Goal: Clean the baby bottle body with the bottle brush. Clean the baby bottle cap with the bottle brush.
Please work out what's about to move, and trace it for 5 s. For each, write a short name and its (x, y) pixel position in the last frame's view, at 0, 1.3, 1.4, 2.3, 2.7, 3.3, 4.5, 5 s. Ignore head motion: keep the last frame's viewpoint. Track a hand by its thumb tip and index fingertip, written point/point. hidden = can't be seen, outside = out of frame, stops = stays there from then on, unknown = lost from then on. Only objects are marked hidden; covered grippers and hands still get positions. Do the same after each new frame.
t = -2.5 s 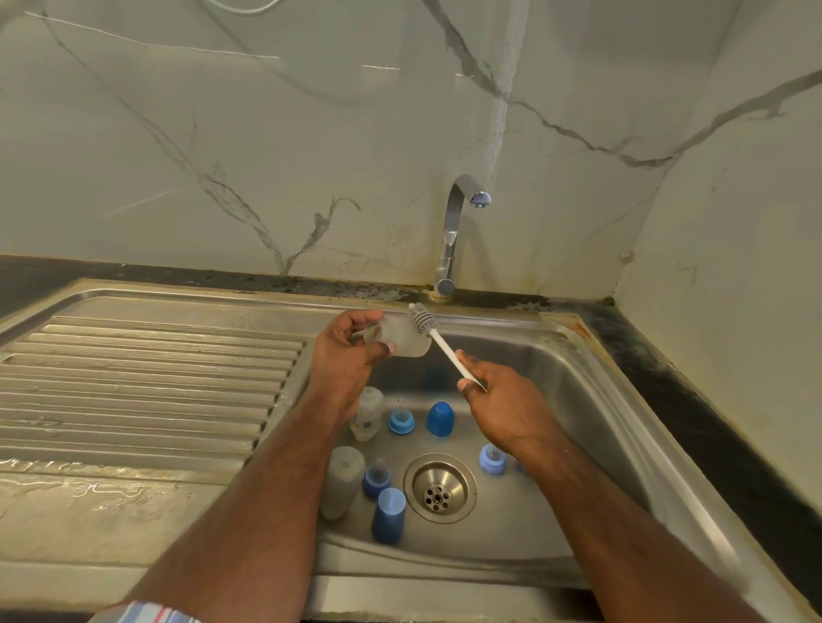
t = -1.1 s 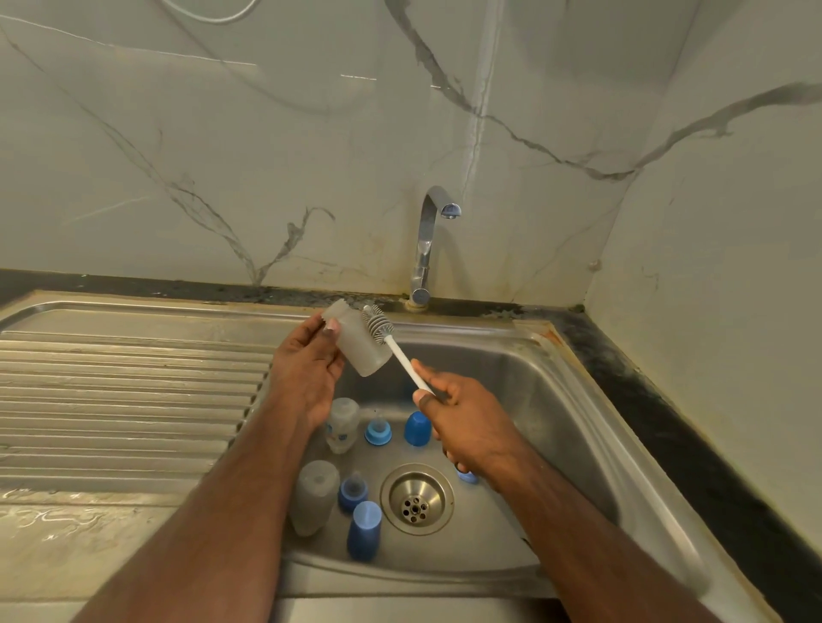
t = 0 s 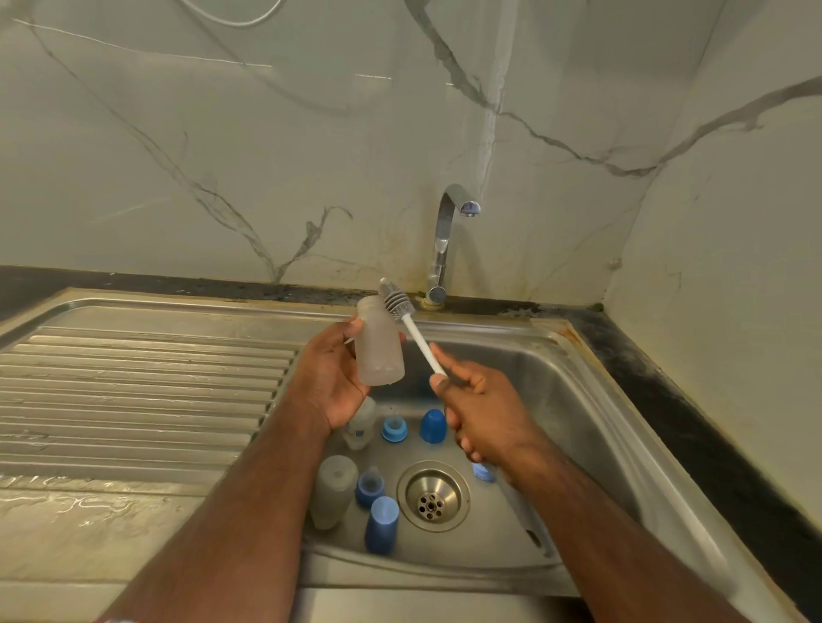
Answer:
translucent baby bottle body: (378, 343) (376, 357) (375, 353) (381, 353) (390, 351) (384, 359) (420, 352) (493, 446)
white and grey bottle brush: (434, 364) (437, 374) (436, 370) (452, 362) (453, 367) (432, 371) (539, 324) (562, 352)
left hand: (367, 325)/(377, 319) (403, 353)/(381, 340) (402, 349)/(380, 339) (403, 337)/(378, 332) (399, 361)/(380, 335) (411, 358)/(378, 333) (429, 357)/(409, 335) (506, 471)/(507, 433)
right hand: (441, 370)/(437, 335) (444, 377)/(436, 344) (439, 378)/(431, 345) (458, 373)/(451, 344) (457, 373)/(452, 344) (436, 377)/(431, 345) (547, 336)/(539, 308) (564, 361)/(559, 331)

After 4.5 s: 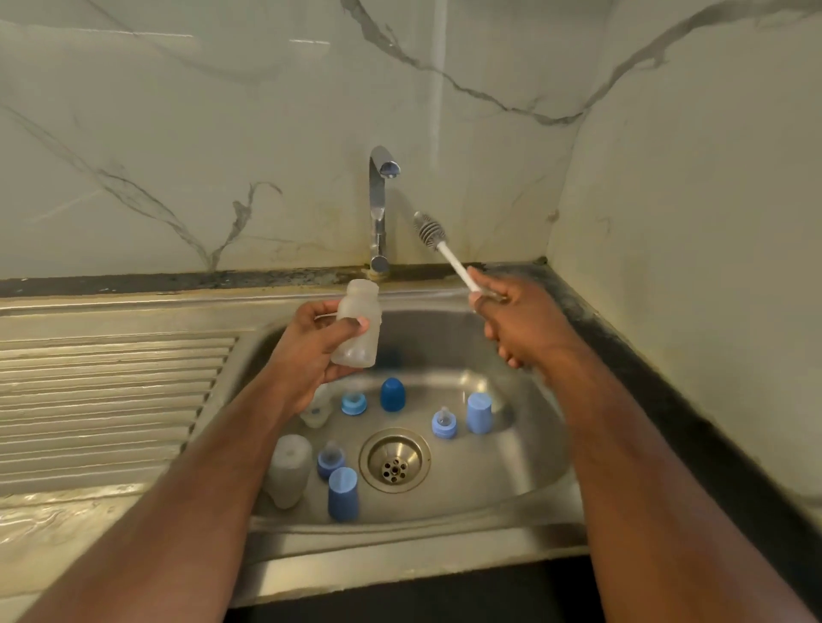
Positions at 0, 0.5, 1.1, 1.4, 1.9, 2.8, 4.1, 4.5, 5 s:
translucent baby bottle body: (358, 322) (442, 404) (493, 454) (492, 451) (482, 464) stops
white and grey bottle brush: (469, 280) (497, 305) (491, 317) (489, 319) (485, 328) (447, 325) (378, 355) stops
light blue bottle cap: (479, 412) (479, 412) (479, 412) (479, 412) (483, 403) (381, 326) (331, 325) stops
left hand: (365, 325)/(345, 306) (454, 425)/(455, 390) (500, 471)/(511, 432) (523, 455)/(511, 415) (476, 408)/(482, 386) (373, 308)/(375, 302) (317, 314)/(326, 308) stops
right hand: (477, 290)/(469, 264) (498, 313)/(493, 285) (489, 322)/(486, 294) (489, 324)/(484, 295) (483, 330)/(480, 301) (450, 326)/(444, 318) (389, 359)/(369, 334) (392, 355)/(375, 332) (387, 361)/(370, 335)

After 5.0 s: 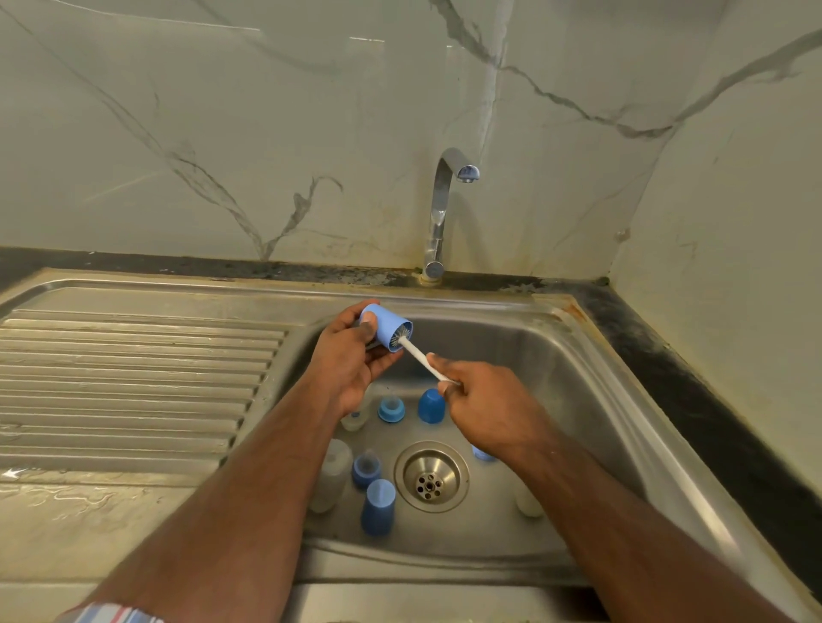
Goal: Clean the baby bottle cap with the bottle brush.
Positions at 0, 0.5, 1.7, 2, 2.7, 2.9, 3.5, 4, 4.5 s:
white and grey bottle brush: (435, 371) (441, 379) (438, 372) (431, 379) (442, 374) (436, 371) (438, 354) (443, 362) (444, 364)
right hand: (443, 376)/(426, 346) (442, 384)/(429, 355) (444, 376)/(429, 343) (433, 382)/(421, 350) (444, 376)/(430, 341) (436, 374)/(423, 342) (449, 365)/(434, 329) (446, 365)/(436, 334) (446, 368)/(434, 338)

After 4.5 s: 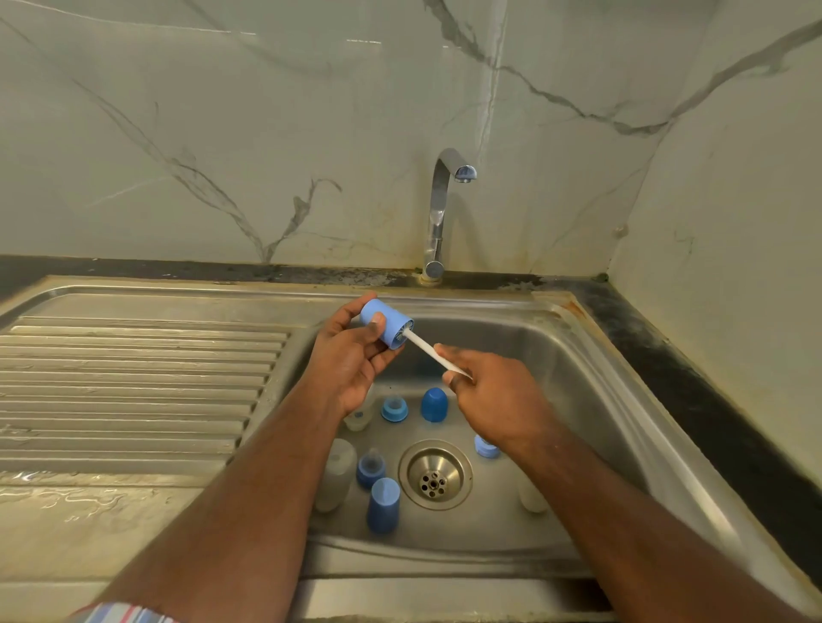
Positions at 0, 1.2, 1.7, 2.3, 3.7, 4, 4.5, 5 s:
white and grey bottle brush: (446, 362) (441, 374) (447, 376) (439, 374) (439, 383) (433, 371) (434, 378) (435, 379)
right hand: (448, 366)/(435, 337) (441, 377)/(426, 347) (453, 378)/(436, 350) (443, 375)/(426, 346) (443, 383)/(422, 356) (448, 381)/(424, 345) (437, 381)/(417, 353) (434, 387)/(414, 352)

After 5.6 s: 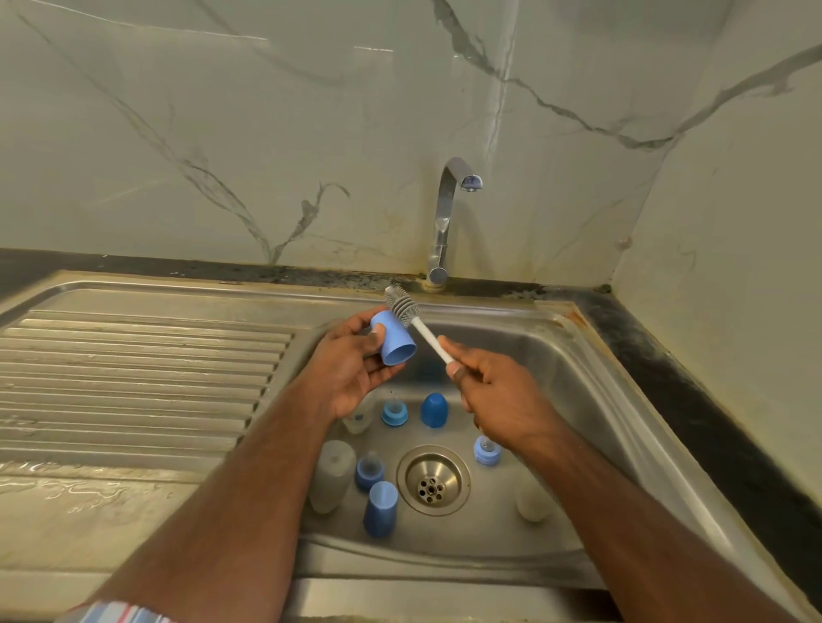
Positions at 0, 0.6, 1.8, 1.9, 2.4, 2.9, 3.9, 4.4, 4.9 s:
white and grey bottle brush: (447, 357) (441, 360) (456, 353) (457, 342) (452, 353) (451, 353) (447, 355) (458, 354) (450, 354)
light blue bottle cap: (393, 338) (394, 335) (399, 323) (393, 326) (387, 320) (387, 329) (382, 329) (394, 323) (381, 321)
left hand: (381, 330)/(387, 316) (382, 328)/(388, 315) (389, 319)/(391, 308) (386, 316)/(389, 311) (374, 316)/(380, 311) (376, 317)/(378, 310) (374, 315)/(382, 317) (389, 312)/(389, 308) (380, 317)/(377, 305)
right hand: (450, 361)/(437, 333) (443, 361)/(433, 332) (457, 352)/(450, 325) (460, 347)/(451, 318) (454, 356)/(445, 324) stops

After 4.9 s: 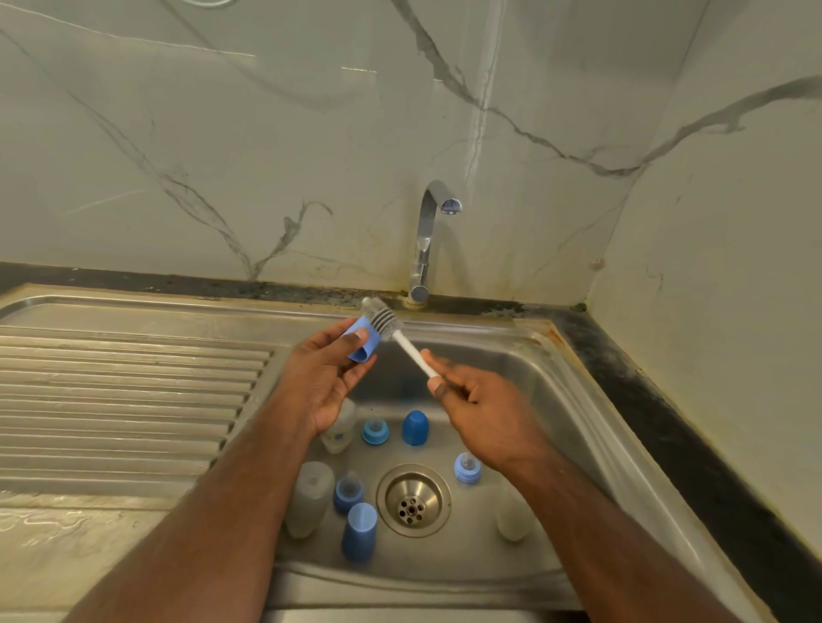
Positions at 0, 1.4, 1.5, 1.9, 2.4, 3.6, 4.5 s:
white and grey bottle brush: (430, 372) (448, 370) (437, 374) (450, 372) (429, 378) (446, 371) (426, 377)
left hand: (361, 335)/(358, 323) (376, 360)/(364, 333) (376, 351)/(367, 333) (376, 359)/(351, 327) (381, 362)/(358, 330) (377, 361)/(362, 330) (365, 342)/(364, 332)
right hand: (435, 377)/(428, 344) (448, 371)/(444, 341) (438, 378)/(431, 344) (450, 372)/(443, 343) (431, 380)/(423, 350) (444, 372)/(437, 342) (428, 379)/(422, 345)

